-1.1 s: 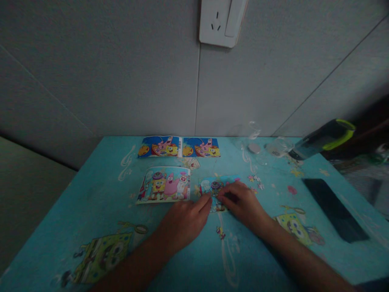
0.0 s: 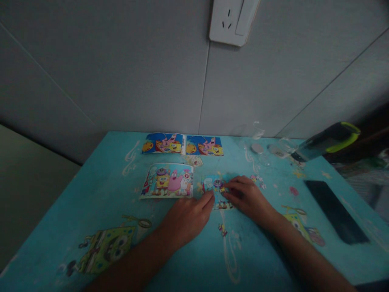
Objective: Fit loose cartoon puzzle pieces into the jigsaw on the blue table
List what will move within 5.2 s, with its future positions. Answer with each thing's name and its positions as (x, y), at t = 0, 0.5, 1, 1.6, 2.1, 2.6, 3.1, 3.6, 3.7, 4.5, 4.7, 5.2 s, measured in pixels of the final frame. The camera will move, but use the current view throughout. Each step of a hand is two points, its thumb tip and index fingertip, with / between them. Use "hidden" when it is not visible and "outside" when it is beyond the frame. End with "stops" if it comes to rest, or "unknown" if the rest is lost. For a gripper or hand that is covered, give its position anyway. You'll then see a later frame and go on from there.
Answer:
yellow and blue puzzle piece: (223, 190) (232, 186) (230, 189) (226, 193) (226, 196) (224, 194) (225, 194) (230, 200) (232, 213) (235, 237) stops
yellow and red puzzle piece: (222, 230) (222, 230) (222, 230) (222, 230) (222, 230) (222, 230) (222, 230) (222, 230) (222, 230) (226, 228) (231, 196) (223, 192)
right hand: (225, 194)/(223, 188) (237, 187)/(234, 187) (235, 188)/(230, 189) (230, 194)/(226, 194) (231, 196)/(227, 197) (229, 194)/(226, 195) (229, 196)/(225, 193) (233, 198)/(232, 201) (236, 213)/(233, 215) (229, 227)/(227, 229) (231, 199)/(232, 201) (226, 193)/(225, 195)

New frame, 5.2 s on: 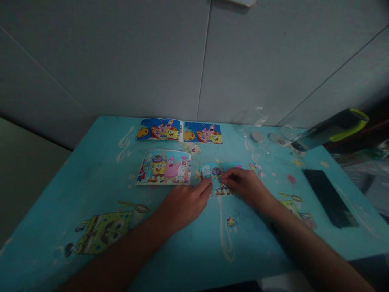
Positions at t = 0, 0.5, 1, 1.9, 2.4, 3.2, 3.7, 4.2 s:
right hand: (224, 181)/(222, 182) (228, 189)/(222, 185) (227, 192)/(221, 188) (233, 191)/(225, 189) (235, 188)/(229, 186) (272, 167)/(269, 166) (261, 169)/(258, 168) (269, 166)/(266, 166)

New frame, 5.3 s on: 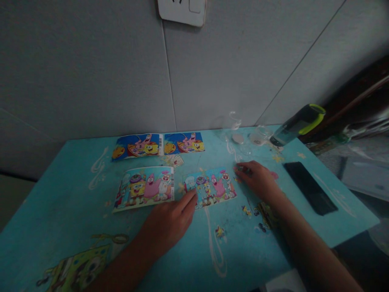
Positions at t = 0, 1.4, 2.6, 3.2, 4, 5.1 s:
yellow and pink puzzle piece: (236, 170) (216, 181) (214, 182) (213, 190) stops
right hand: (238, 170)/(236, 166) (219, 182)/(216, 180) (220, 183)/(219, 186) (218, 190)/(214, 190) (217, 191)/(213, 192) (225, 237)/(219, 229)

